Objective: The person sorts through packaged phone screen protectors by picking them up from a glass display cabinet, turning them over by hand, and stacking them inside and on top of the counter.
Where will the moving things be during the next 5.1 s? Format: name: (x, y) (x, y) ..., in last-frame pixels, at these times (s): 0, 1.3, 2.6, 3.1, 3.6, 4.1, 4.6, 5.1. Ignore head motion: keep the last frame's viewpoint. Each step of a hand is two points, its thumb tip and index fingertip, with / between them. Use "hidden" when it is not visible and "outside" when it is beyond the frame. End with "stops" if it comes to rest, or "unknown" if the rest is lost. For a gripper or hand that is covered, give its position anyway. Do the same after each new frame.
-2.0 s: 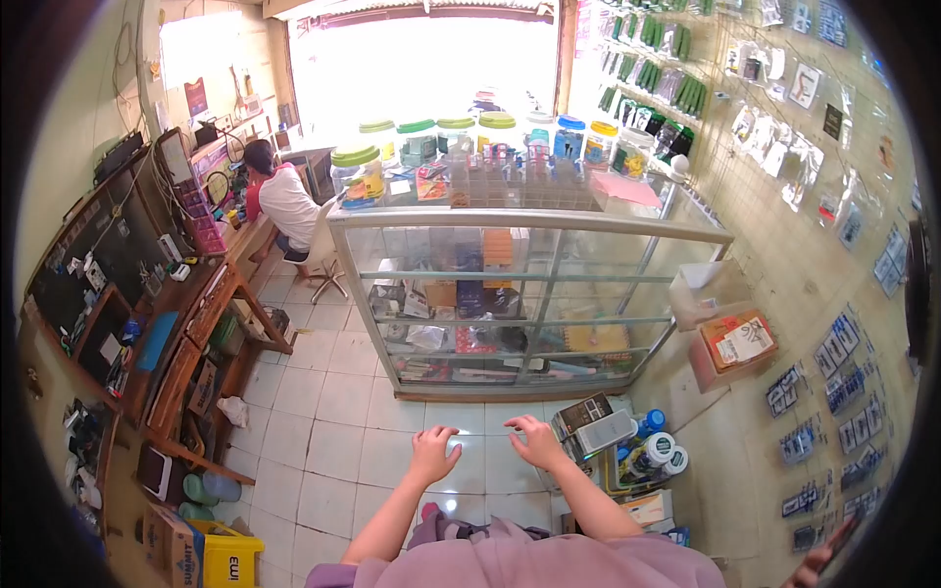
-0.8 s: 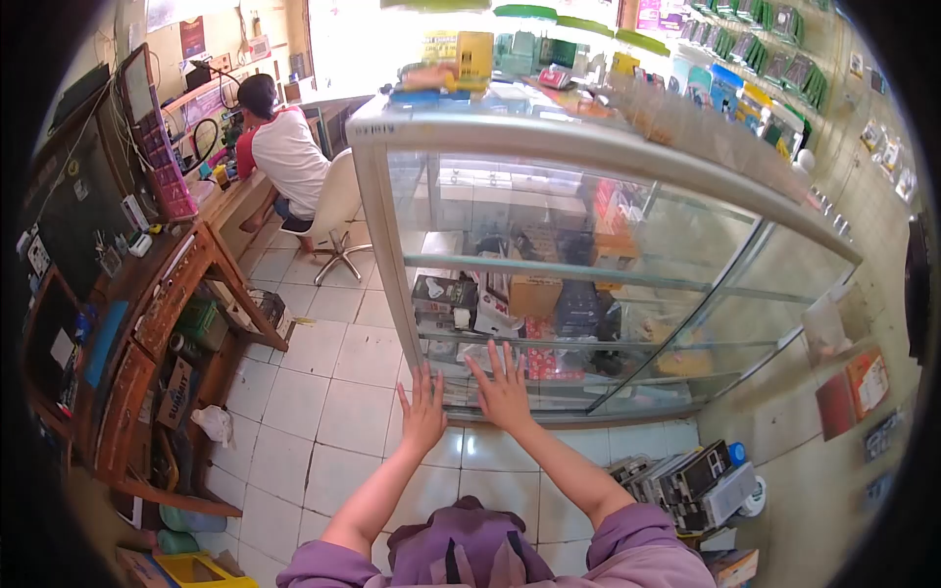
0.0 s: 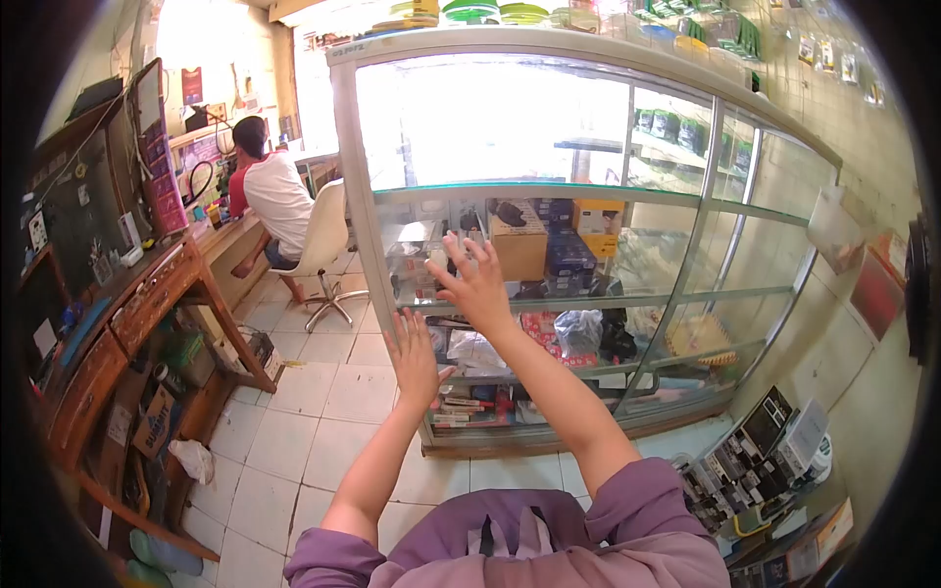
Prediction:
sliding glass cabinet door: (529, 265) (647, 270) (729, 282) (740, 238) (750, 258) stops
right hand: (440, 294)/(432, 261) (579, 266)/(622, 245) (660, 298)/(699, 281) (660, 295)/(683, 284) (617, 298)/(621, 287) (685, 355)/(695, 341) (829, 406)/(849, 386) (812, 439)/(821, 440)

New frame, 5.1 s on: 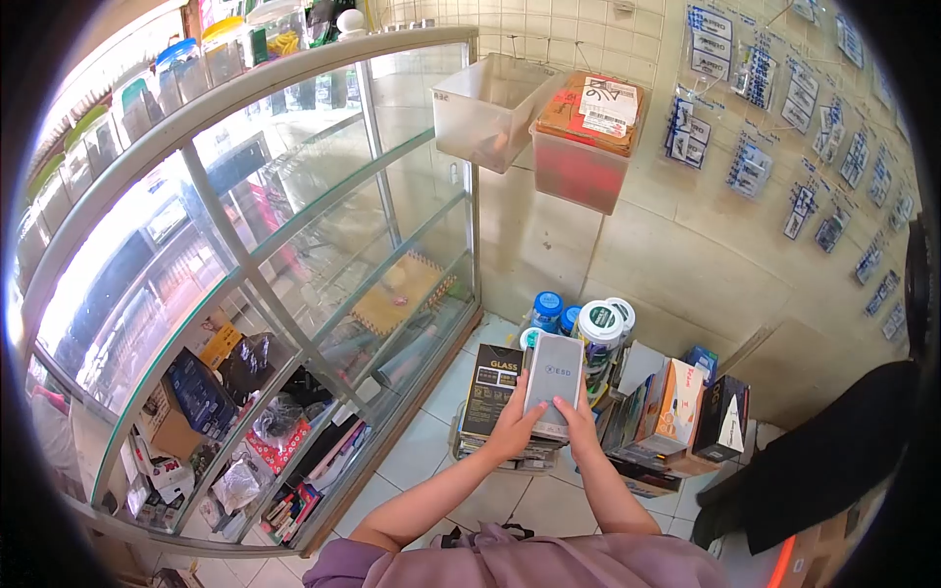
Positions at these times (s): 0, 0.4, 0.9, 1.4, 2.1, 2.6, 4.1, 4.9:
silver ESD screen protector pack: (554, 382) (545, 368) (221, 422) (80, 388) (83, 407) (68, 389) (63, 398) (74, 414)
left hand: (543, 405)/(525, 373) (536, 402)/(508, 357) (234, 480)/(187, 426) (75, 410)/(75, 397) (89, 437)/(75, 422) (75, 416)/(68, 407) (77, 416)/(58, 427) (98, 451)/(91, 450)
right hand: (555, 399)/(577, 370) (559, 386)/(573, 347) (235, 429)/(238, 366) (78, 379)/(84, 377) (99, 426)/(85, 395) (84, 399)/(69, 385) (79, 405)/(59, 376) (95, 457)/(100, 441)

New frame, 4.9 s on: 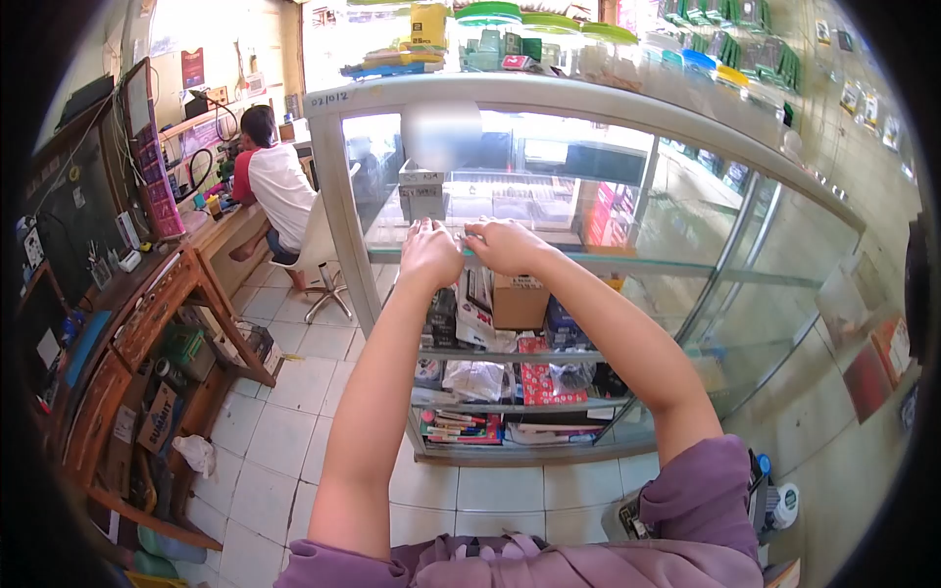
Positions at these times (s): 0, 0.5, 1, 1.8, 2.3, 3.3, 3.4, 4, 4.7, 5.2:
black and gold GLASS box: (736, 482) (736, 482) (736, 482) (736, 486) (722, 481) (505, 280) (474, 208) (432, 177) (428, 167) (423, 166)
black holographic anti-static box: (753, 516) (753, 516) (753, 516) (753, 516) (763, 517) (526, 235) (486, 183) (433, 153) (428, 151) (423, 150)
left hand: (459, 240)/(434, 229) (512, 449)/(497, 416) (701, 543)/(717, 515) (719, 530)/(734, 495) (710, 531)/(719, 496) (533, 308)/(472, 248) (474, 218)/(437, 178) (413, 170)/(402, 164) (418, 163)/(406, 160) (418, 171)/(390, 160)
right hand: (465, 242)/(473, 238) (535, 460)/(556, 416) (705, 563)/(738, 538) (731, 547)/(752, 535) (738, 553)/(752, 547) (537, 302)/(569, 250) (495, 212)/(518, 173) (441, 170)/(447, 146) (439, 164)/(445, 143) (433, 161)/(445, 145)

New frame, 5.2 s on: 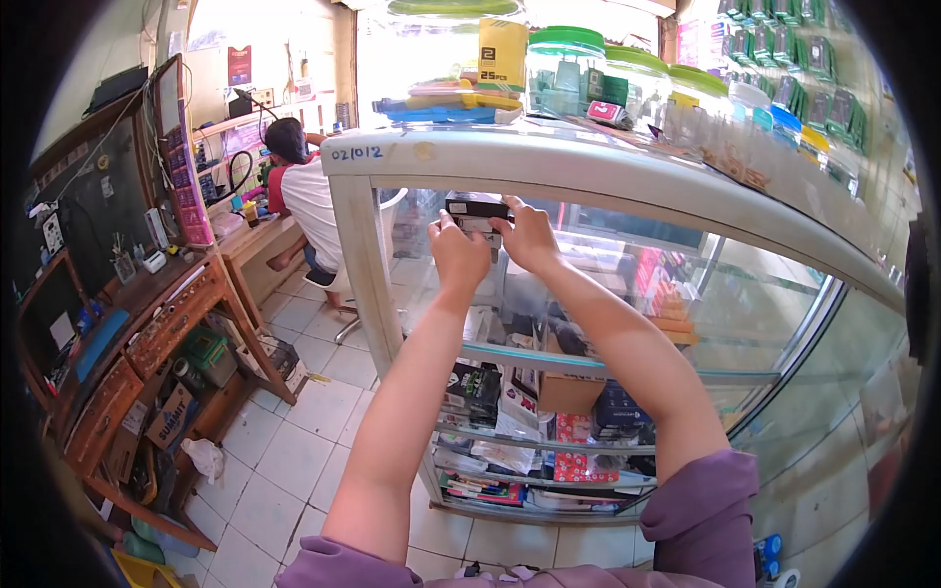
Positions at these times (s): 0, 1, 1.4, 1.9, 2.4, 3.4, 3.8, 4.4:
dark screen protector box with gold print: (738, 583) (738, 583) (738, 583) (738, 583) (737, 587) outside outside (545, 354)
black holographic anti-static box: hidden hidden outside outside outside outside outside (575, 308)
left hand: (472, 234)/(439, 214) (550, 432)/(546, 405) outside outside outside/(727, 586) outside outside (595, 368)/(515, 309)
right hand: (491, 223)/(506, 202) (552, 442)/(550, 403) outside outside outside outside outside (574, 358)/(596, 301)

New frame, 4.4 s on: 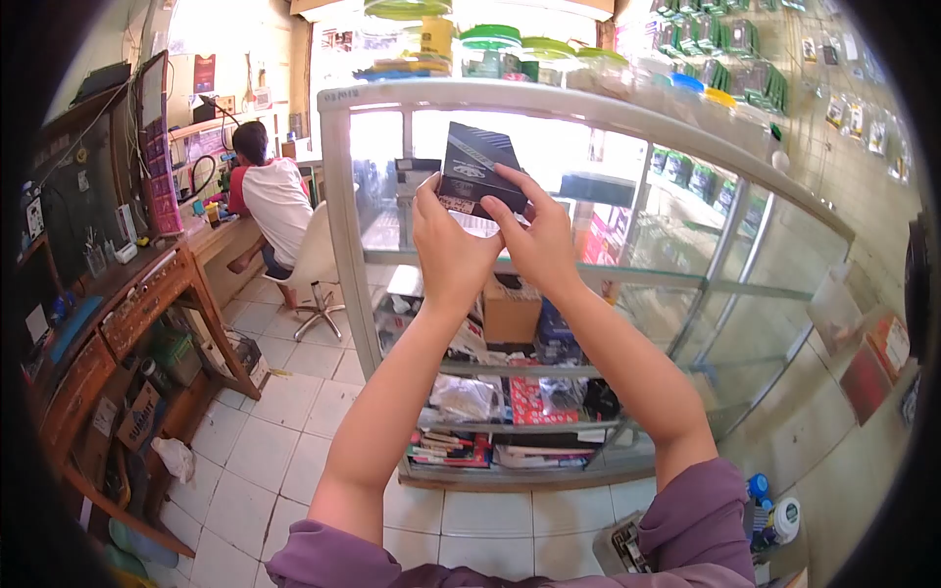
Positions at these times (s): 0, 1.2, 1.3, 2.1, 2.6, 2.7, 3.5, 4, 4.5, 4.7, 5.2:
dark screen protector box with gold print: (468, 207) (425, 164) (425, 164) (417, 154) (419, 154) (419, 155) (416, 146) stops
black holographic anti-static box: (482, 166) (425, 149) (424, 149) (420, 140) stops
left hand: (507, 218)/(444, 175) (421, 169)/(409, 134) (421, 169)/(409, 134) (422, 180)/(394, 148) (429, 185)/(401, 144) (428, 188)/(401, 146) (523, 342)/(524, 319) (712, 548)/(727, 540) (700, 548)/(701, 504) (700, 541)/(705, 503) (703, 541)/(706, 507)
right hand: (487, 202)/(500, 170) (426, 147)/(438, 134) (426, 147)/(439, 135) (434, 148)/(445, 143) (440, 153)/(450, 142) (440, 152)/(451, 144) (551, 362)/(562, 311) (718, 576)/(738, 553) (729, 563)/(746, 553) (736, 558)/(748, 550) (742, 544)/(752, 534)

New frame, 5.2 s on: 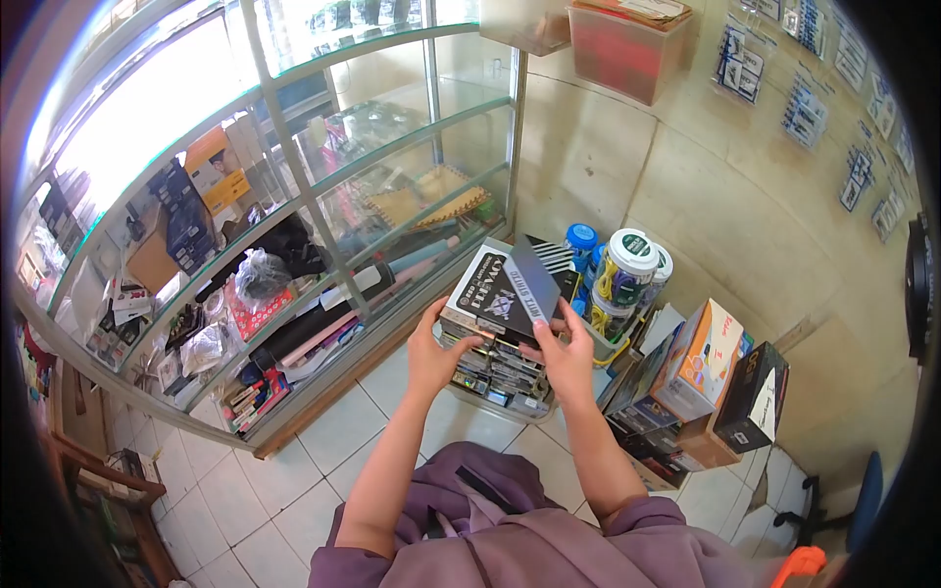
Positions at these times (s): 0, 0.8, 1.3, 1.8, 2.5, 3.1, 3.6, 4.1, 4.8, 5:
black anti-static box with shield logo: (525, 291) (473, 278) (413, 271) (77, 203) (71, 197) (77, 203) (82, 202) (80, 201) (58, 247) (58, 247)
left hand: (479, 342)/(445, 300) (464, 332)/(445, 290) (422, 339)/(373, 283) (92, 260)/(61, 243) (70, 208)/(69, 222) (77, 222)/(69, 234) (74, 228)/(73, 227) (66, 251)/(73, 240) (161, 329)/(152, 306) (340, 356)/(326, 318)
right hand: (539, 321)/(557, 299) (479, 327)/(507, 299) (443, 323)/(456, 296) (91, 223)/(105, 188) (76, 181)/(92, 179) (87, 210)/(89, 190) (93, 203)/(96, 184) (88, 215)/(101, 188) (184, 337)/(183, 290) (402, 345)/(400, 290)

